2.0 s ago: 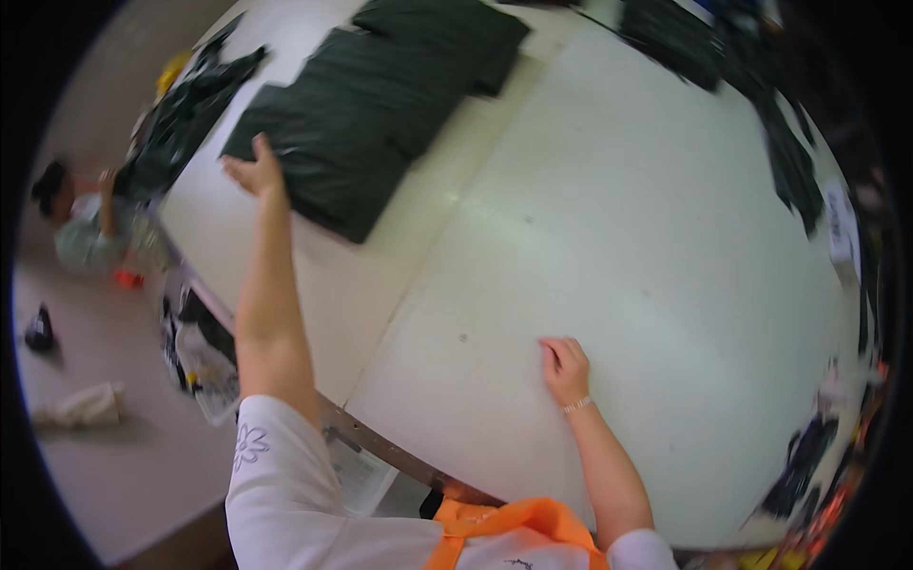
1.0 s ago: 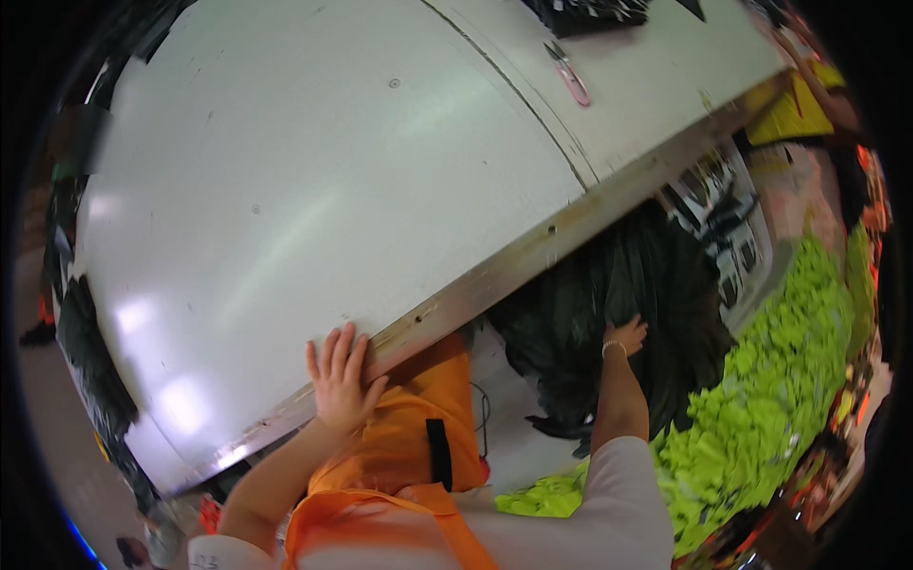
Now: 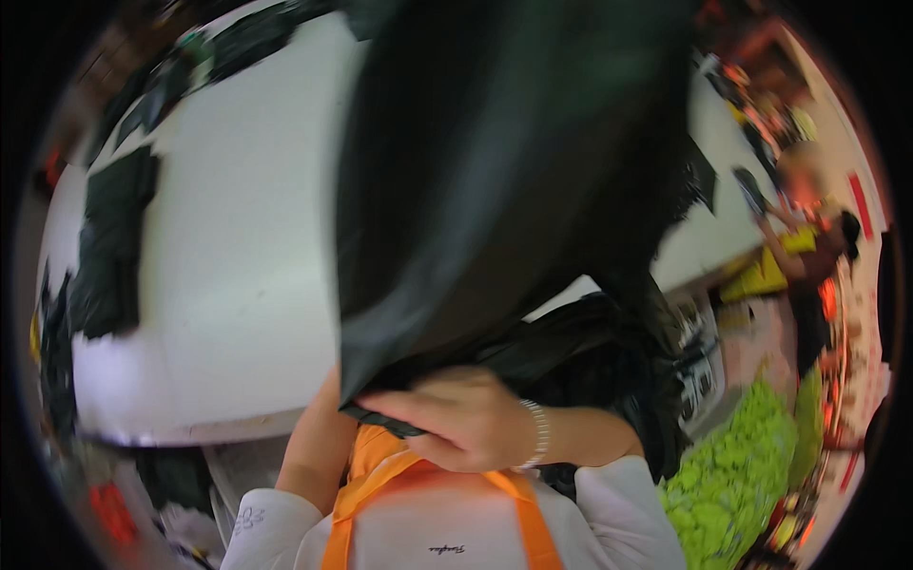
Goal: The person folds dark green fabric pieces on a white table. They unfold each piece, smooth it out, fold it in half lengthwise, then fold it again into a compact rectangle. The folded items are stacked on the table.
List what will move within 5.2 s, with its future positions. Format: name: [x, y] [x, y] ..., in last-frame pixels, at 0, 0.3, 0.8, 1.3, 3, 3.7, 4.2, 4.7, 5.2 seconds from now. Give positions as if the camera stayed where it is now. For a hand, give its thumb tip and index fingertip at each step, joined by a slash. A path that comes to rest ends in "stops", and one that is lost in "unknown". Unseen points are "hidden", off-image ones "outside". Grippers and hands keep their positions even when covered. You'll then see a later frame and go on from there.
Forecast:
dark green rain pants: [506, 185] [293, 295] [314, 297] [297, 361] [269, 323] [330, 283] [348, 272] [334, 260] [329, 270]
left hand: [358, 289]/[386, 267] [200, 355]/[231, 338] [226, 353]/[229, 350] [230, 425]/[230, 433] [279, 339]/[246, 314] [235, 369]/[227, 326] [237, 369]/[222, 331] [237, 368]/[220, 322] [233, 347]/[216, 322]
right hand: [418, 432]/[379, 388] [387, 396]/[364, 360] [541, 320]/[544, 283] [522, 166]/[511, 147] [385, 291]/[369, 253] [588, 207]/[598, 211] [577, 208]/[588, 211] [561, 131]/[576, 129] [568, 160]/[574, 165]

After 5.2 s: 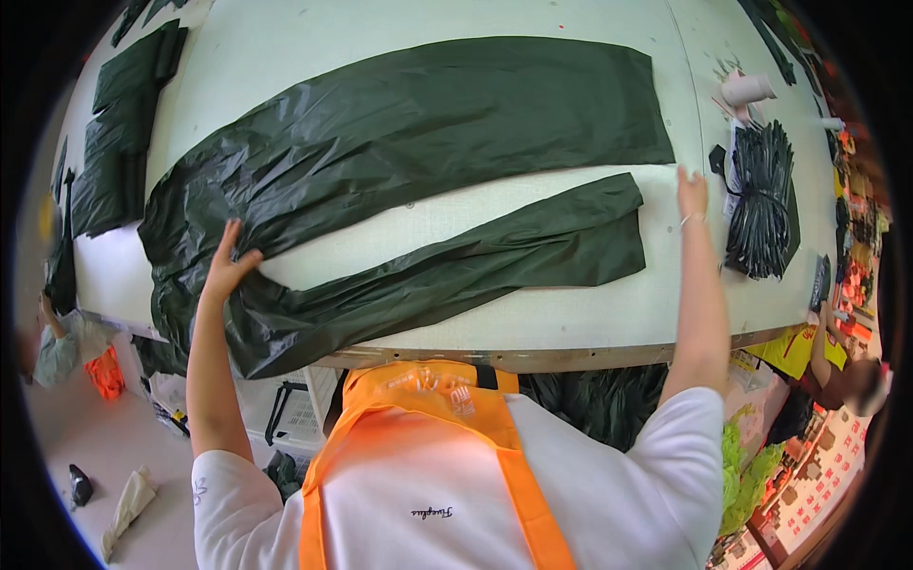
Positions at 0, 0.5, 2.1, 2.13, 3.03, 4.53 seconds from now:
dark green rain pants: [364, 185] [309, 240] [414, 143] [418, 137] [432, 234] [390, 260]
left hand: [241, 260]/[227, 229] [207, 351]/[217, 349] [133, 239]/[137, 225] [153, 233]/[149, 221] [251, 318]/[243, 291] [300, 356]/[280, 327]
right hand: [671, 159]/[674, 166] [644, 299]/[649, 287] [721, 75]/[732, 79] [702, 71]/[717, 73] [638, 228]/[648, 219] [676, 288]/[685, 283]

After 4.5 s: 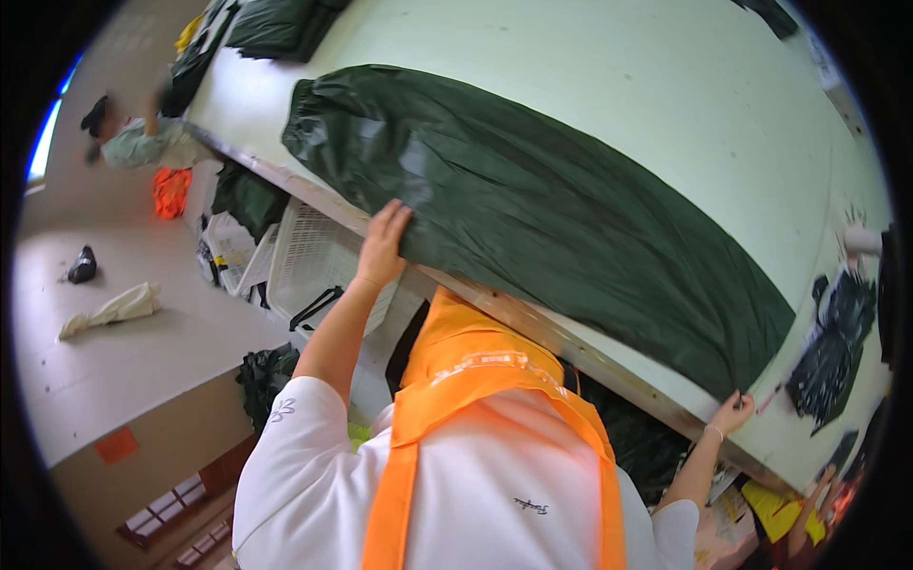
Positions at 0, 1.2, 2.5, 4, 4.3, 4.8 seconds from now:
dark green rain pants: [535, 214] [465, 149] [604, 245] [553, 195] [540, 185] [509, 236]
left hand: [401, 248]/[403, 209] [332, 84]/[341, 90] [442, 246]/[469, 203] [361, 146]/[381, 141] [350, 151]/[361, 147] [327, 183]/[331, 181]
right hand: [739, 390]/[748, 390] [441, 174]/[440, 137] [761, 326]/[770, 359] [601, 309]/[613, 265] [658, 337]/[664, 312] [704, 388]/[702, 382]

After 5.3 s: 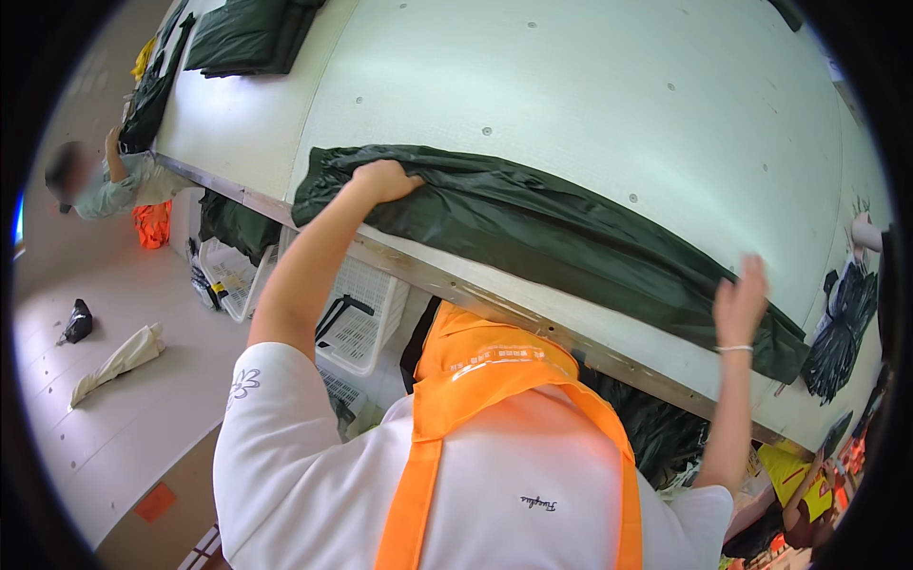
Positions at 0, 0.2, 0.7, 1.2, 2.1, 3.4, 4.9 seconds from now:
dark green rain pants: [549, 235] [556, 227] [513, 215] [559, 238] [618, 258] [441, 166] [470, 139]
left hand: [423, 181]/[394, 182] [433, 189]/[403, 193] [313, 198]/[317, 188] [285, 169]/[281, 168] [436, 178]/[433, 132] [294, 135]/[314, 148] [456, 134]/[456, 98]
right hand: [723, 284]/[738, 256] [511, 233]/[511, 187] [487, 227]/[492, 176] [465, 222]/[476, 175] [779, 332]/[792, 328] [368, 229]/[346, 192] [608, 189]/[624, 191]

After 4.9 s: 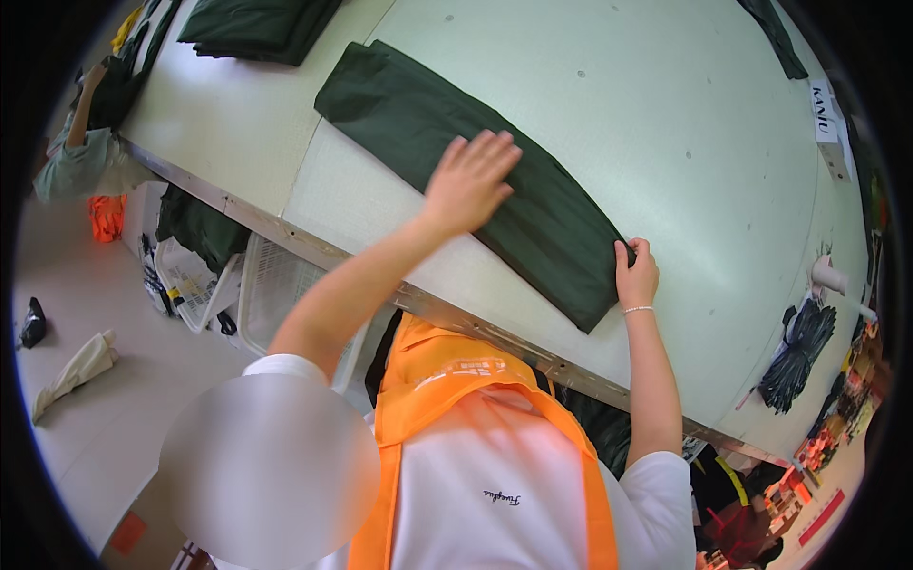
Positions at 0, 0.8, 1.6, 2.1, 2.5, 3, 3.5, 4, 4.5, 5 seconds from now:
dark green rain pants: [485, 171] [504, 159] [496, 178] [515, 174] [481, 187] [495, 209] outside outside outside outside
left hand: [496, 175]/[504, 139] [524, 235]/[543, 224] [424, 192]/[415, 169] [469, 108]/[446, 95] [456, 132]/[430, 96] [457, 141]/[431, 141] unknown
right hand: [620, 242]/[632, 243] [577, 72]/[552, 71] [554, 190]/[576, 177] [509, 242]/[515, 203] [501, 225]/[515, 186] [560, 252]/[565, 240] outside outside [533, 301]/[572, 291] [583, 434]/[601, 442]

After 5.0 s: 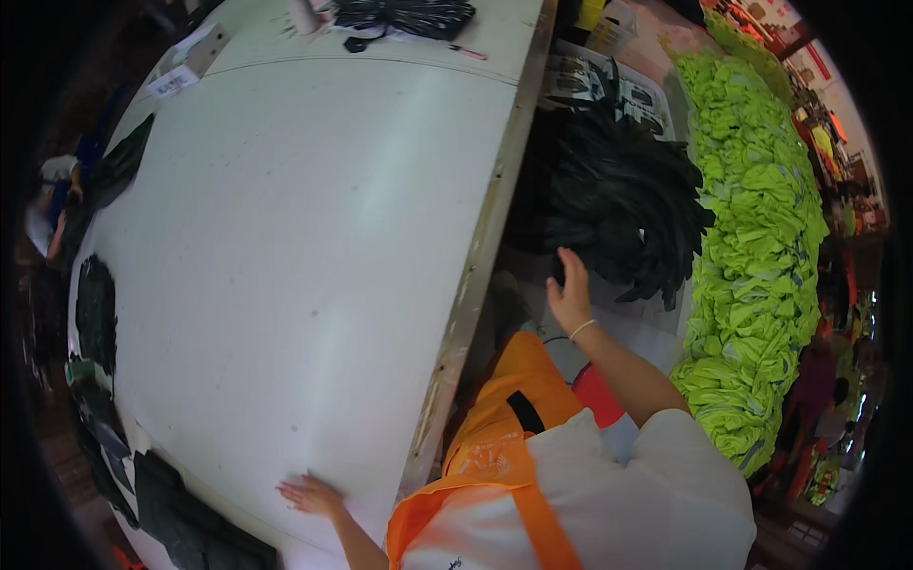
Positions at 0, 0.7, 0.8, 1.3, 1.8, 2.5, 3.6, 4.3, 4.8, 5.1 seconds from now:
dark green rain pants: hidden [583, 173] [599, 150] [695, 32] [315, 363] [335, 360] [351, 410] [343, 355] [333, 335] [350, 349]
left hand: [303, 474]/[282, 480] [503, 274]/[470, 251] [507, 273]/[471, 252] [502, 242]/[474, 233] [309, 482]/[308, 444] [424, 537]/[427, 543] [313, 483]/[287, 507] [357, 448]/[305, 448] [354, 450]/[299, 451] unknown
right hand: [551, 280]/[558, 253] [587, 188]/[584, 182] [615, 162]/[611, 155] outside [427, 414]/[389, 406] [310, 320]/[286, 315] [299, 288]/[271, 304] [342, 133]/[344, 132] [349, 115]/[346, 100] [335, 118]/[343, 107]

